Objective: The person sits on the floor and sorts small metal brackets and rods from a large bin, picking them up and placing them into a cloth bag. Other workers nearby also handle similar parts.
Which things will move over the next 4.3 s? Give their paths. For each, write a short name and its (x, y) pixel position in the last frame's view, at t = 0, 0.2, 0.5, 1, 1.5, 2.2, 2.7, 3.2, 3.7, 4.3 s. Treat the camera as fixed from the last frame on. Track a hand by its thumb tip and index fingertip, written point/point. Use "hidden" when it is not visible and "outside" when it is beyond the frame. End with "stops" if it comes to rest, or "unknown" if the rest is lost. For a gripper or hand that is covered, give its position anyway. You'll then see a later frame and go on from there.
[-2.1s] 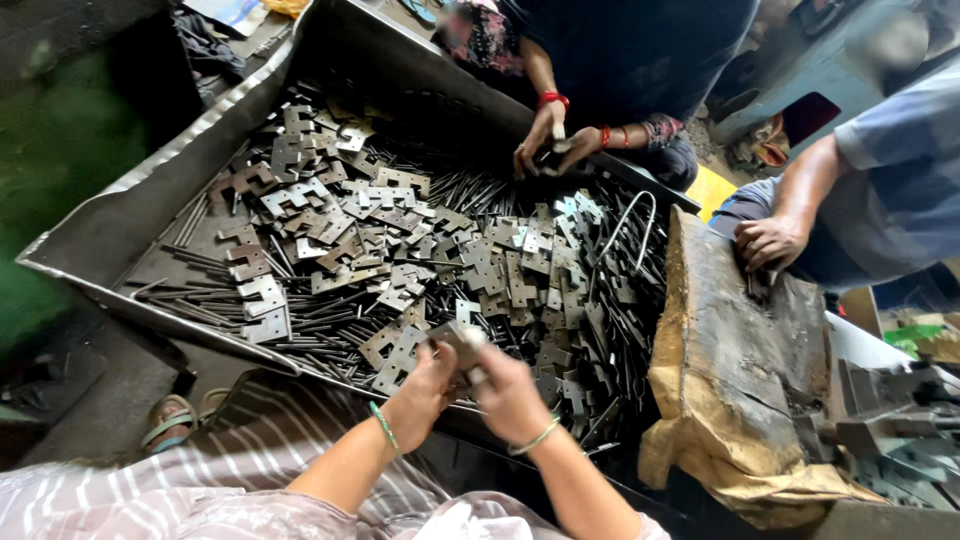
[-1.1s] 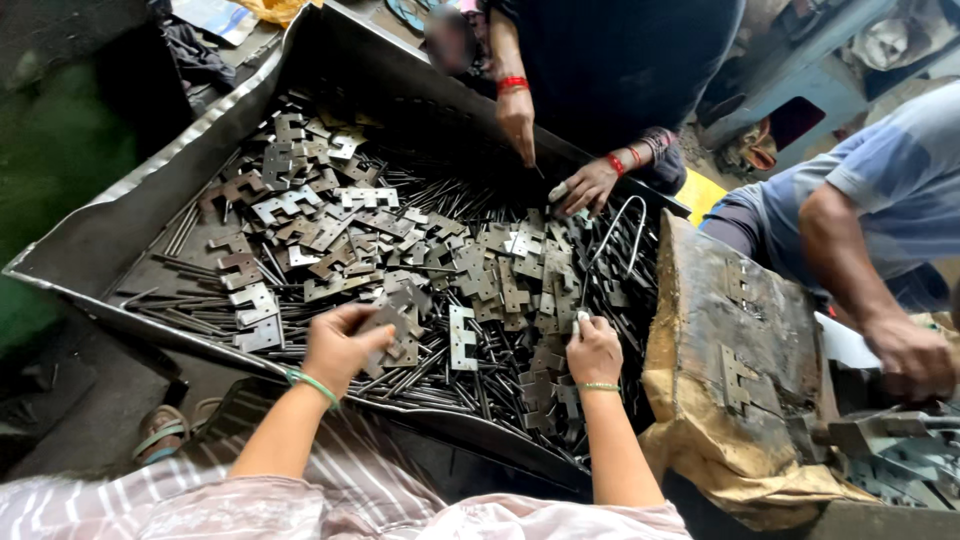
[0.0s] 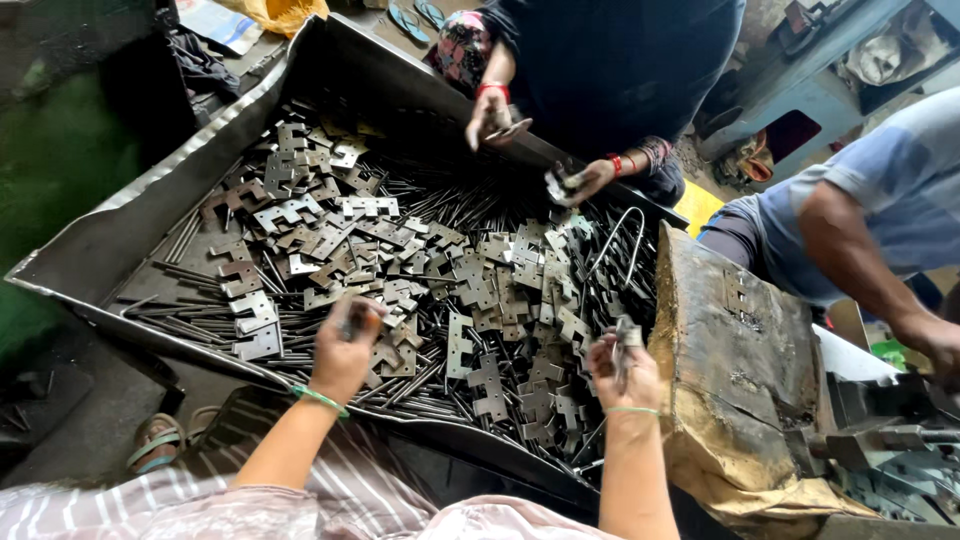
notched steel hinge leaf: (357, 318) (358, 346) (433, 394) (750, 375) (722, 387) hidden hidden hidden hidden hidden
notched steel hinge leaf: (624, 349) (536, 364) (442, 391) (761, 375) (743, 395) hidden hidden hidden hidden hidden
notched steel hinge leaf: hidden hidden hidden hidden hidden hidden hidden (311, 324) (441, 396) (725, 378)
notched steel hinge leaf: hidden hidden hidden hidden (478, 390) (510, 384) (524, 378) (570, 353) (450, 399) (738, 379)
left hand: (367, 317)/(371, 308) (376, 320)/(386, 315) (423, 348)/(452, 355) (380, 378)/(348, 355) (407, 343)/(408, 333) (374, 384)/(369, 376) (348, 394)/(351, 385) (343, 325)/(349, 324) (442, 353)/(457, 361) (394, 371)/(400, 355)
right hand: (623, 333)/(613, 321) (534, 357)/(543, 318) (445, 404)/(438, 368) (721, 377)/(738, 352) (499, 385)/(513, 339) (515, 393)/(503, 365) (524, 382)/(527, 360) (570, 356)/(564, 339) (455, 406)/(447, 364) (718, 384)/(737, 363)

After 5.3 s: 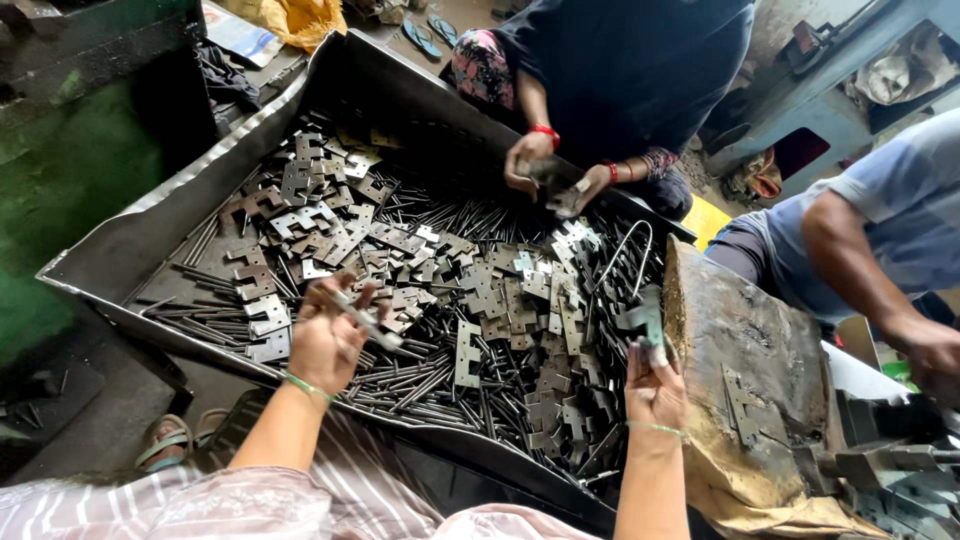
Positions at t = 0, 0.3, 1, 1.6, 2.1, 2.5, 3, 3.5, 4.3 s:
notched steel hinge leaf: (360, 316) (396, 313) (405, 336) (579, 355) (745, 408) (745, 408) (745, 408) hidden hidden
notched steel hinge leaf: (645, 320) (612, 362) (561, 368) (591, 371) (767, 417) (767, 417) (767, 417) hidden hidden
notched steel hinge leaf: (468, 354) (468, 354) (468, 354) (468, 354) (482, 388) (380, 303) (446, 373) (443, 375) (438, 380)
notched steel hinge leaf: hidden hidden hidden hidden hidden hidden (563, 367) (572, 370) (467, 394)
left hand: (333, 290)/(342, 292) (399, 323)/(409, 295) (428, 331)/(440, 333) (506, 403)/(500, 367) (488, 400)/(487, 386) (416, 305)/(419, 307) (428, 379)/(430, 373) (417, 396)/(424, 377) (443, 364)/(456, 356)
right hand: (653, 358)/(655, 337) (609, 380)/(613, 351) (562, 392)/(566, 358) (595, 386)/(595, 365) (655, 383)/(673, 360) (557, 403)/(537, 364) (583, 372)/(585, 354) (600, 384)/(600, 363) (480, 409)/(479, 374)

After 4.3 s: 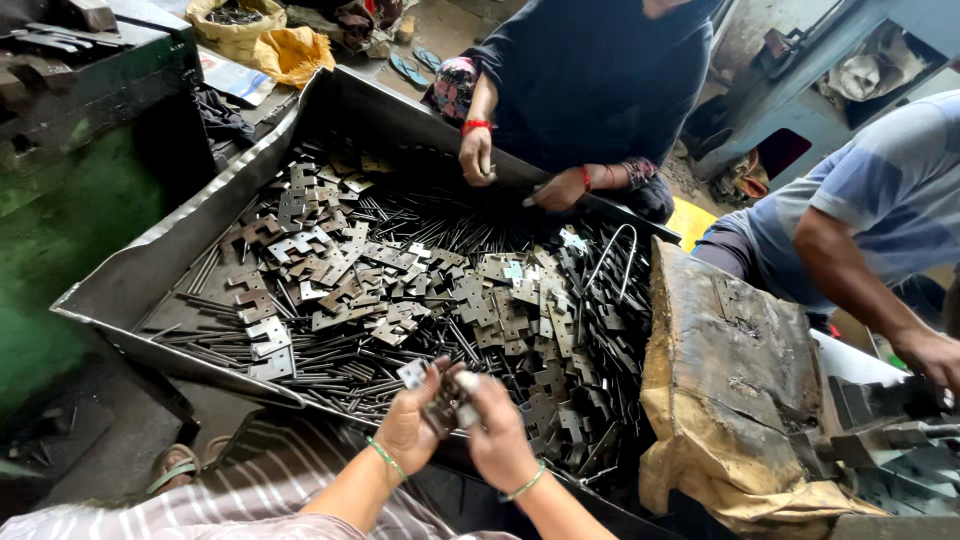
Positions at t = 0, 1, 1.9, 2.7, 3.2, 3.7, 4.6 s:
bunch of steel hinge leaves: hidden (385, 319) (357, 297) (334, 260) (391, 376) (407, 387) (452, 367)
left hand: (431, 372)/(444, 364) (113, 384)/(128, 370) (150, 396)/(165, 384) (159, 392)/(171, 381) (155, 386)/(166, 379) (189, 394)/(181, 382) (390, 403)/(390, 380)
right hand: (469, 413)/(465, 379) (624, 337)/(646, 307) (423, 339)/(378, 295) (404, 297)/(393, 274) (476, 396)/(444, 360) (506, 418)/(469, 397) (567, 378)/(581, 354)

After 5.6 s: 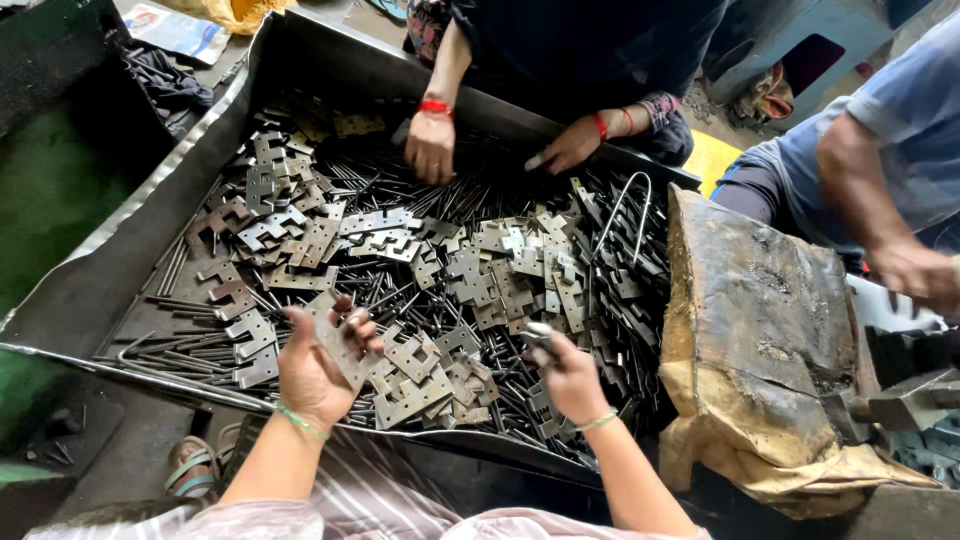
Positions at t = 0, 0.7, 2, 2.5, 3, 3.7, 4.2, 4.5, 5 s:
notched steel hinge leaf: (339, 341) (397, 361) (758, 338) (758, 370) (758, 370) hidden hidden hidden hidden
notched steel hinge leaf: (540, 345) (512, 317) (768, 344) (777, 380) (777, 380) hidden hidden hidden hidden
notched steel hinge leaf: hidden hidden hidden hidden (270, 303) (378, 287) (448, 394) (457, 402) (511, 389)
notched steel hinge leaf: hidden hidden hidden hidden (599, 369) (587, 349) (473, 386) (500, 377) (511, 363)
left hand: (291, 308)/(348, 306) (439, 377)/(430, 336) (401, 366)/(368, 340) (427, 383)/(388, 337) (299, 303)/(307, 275) (376, 297)/(372, 295) (433, 358)/(458, 359) (458, 369)/(469, 360) (508, 394)/(497, 358)
right hand: (540, 361)/(531, 331) (514, 332)/(509, 309) (759, 360)/(759, 339) (575, 376)/(550, 338) (606, 370)/(594, 355) (595, 377)/(593, 341) (499, 415)/(487, 384) (516, 404)/(508, 378) (529, 404)/(523, 360)

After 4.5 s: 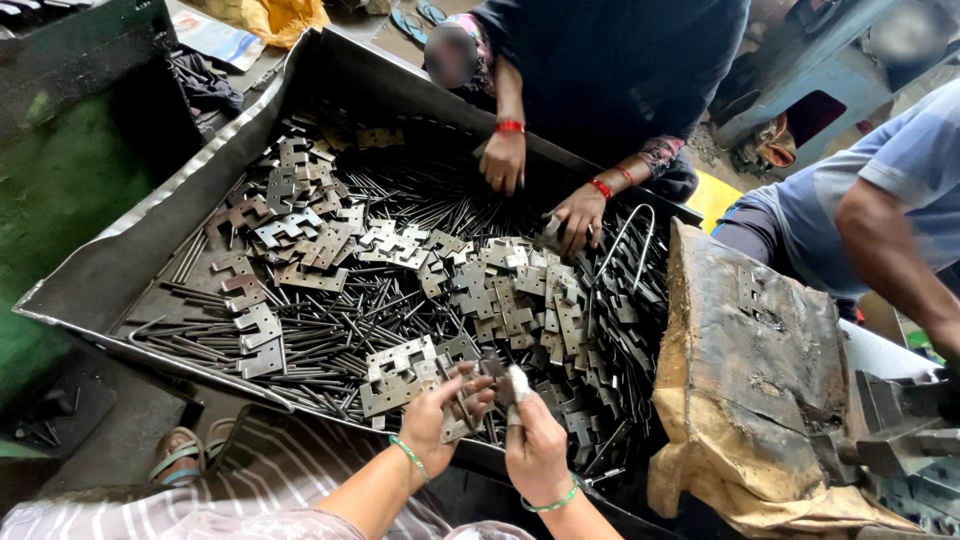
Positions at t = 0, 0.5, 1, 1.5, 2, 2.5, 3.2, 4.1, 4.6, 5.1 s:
notched steel hinge leaf: (458, 405) (512, 397) (760, 369) (748, 405) hidden hidden hidden hidden hidden hidden
notched steel hinge leaf: (502, 382) (514, 371) (772, 372) (774, 409) hidden hidden hidden hidden hidden hidden
notched steel hinge leaf: hidden hidden hidden (425, 332) (417, 327) (402, 326) (459, 387) (749, 392) hidden hidden
notched steel hinge leaf: hidden hidden hidden hidden (553, 323) (579, 362) (469, 397) (772, 404) hidden hidden
notched steel hinge leaf: hidden hidden hidden hidden hidden hidden hidden (408, 330) (361, 334) (377, 349)
left hand: (461, 373)/(472, 365) (508, 401)/(499, 366) (430, 405)/(412, 373) (413, 338)/(423, 325) (430, 331)/(406, 326) (401, 321)/(392, 323) (455, 349)/(477, 359) (397, 308)/(396, 301) (358, 343)/(360, 327) (357, 360)/(367, 350)
right hand: (515, 413)/(510, 386) (527, 414)/(524, 371) (751, 387)/(756, 378) (550, 346)/(564, 313) (555, 354)/(559, 331) (598, 373)/(593, 355) (483, 414)/(475, 366) (574, 414)/(575, 371) (577, 407)/(558, 390) (548, 402)/(550, 366)

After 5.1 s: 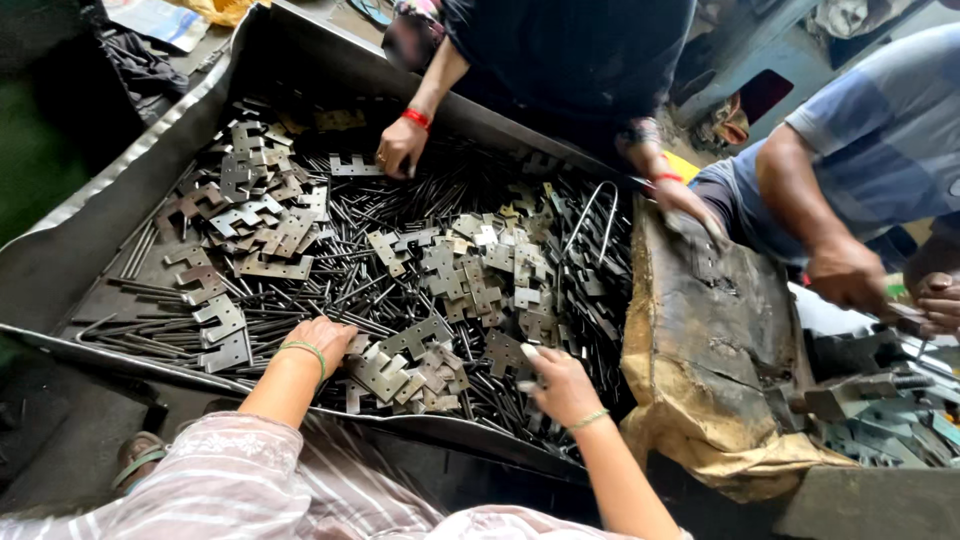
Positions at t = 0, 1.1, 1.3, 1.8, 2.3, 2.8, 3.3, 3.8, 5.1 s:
notched steel hinge leaf: (354, 343) (400, 397) (436, 407) (582, 342) (673, 339) (709, 358) hidden hidden hidden
notched steel hinge leaf: (507, 354) (529, 369) (449, 402) (594, 348) (686, 341) (733, 368) hidden hidden hidden
notched steel hinge leaf: hidden hidden hidden hidden (406, 381) (351, 327) (325, 352) (265, 366) (596, 327)
notched steel hinge leaf: hidden hidden hidden hidden hidden hidden (430, 261) (408, 251) (603, 340)
left hand: (334, 357)/(344, 346) (413, 372)/(439, 362) (422, 369)/(460, 371) (428, 386)/(405, 364) (406, 390)/(390, 374) (333, 305)/(357, 315) (335, 364)/(347, 318) (285, 359)/(287, 326) (285, 368)/(285, 371)
right hand: (528, 385)/(528, 351) (538, 384)/(522, 371) (479, 430)/(457, 428) (599, 355)/(601, 329) (656, 352)/(663, 334) (521, 357)/(526, 328) (435, 298)/(417, 283) (410, 281)/(410, 281) (616, 356)/(612, 331)

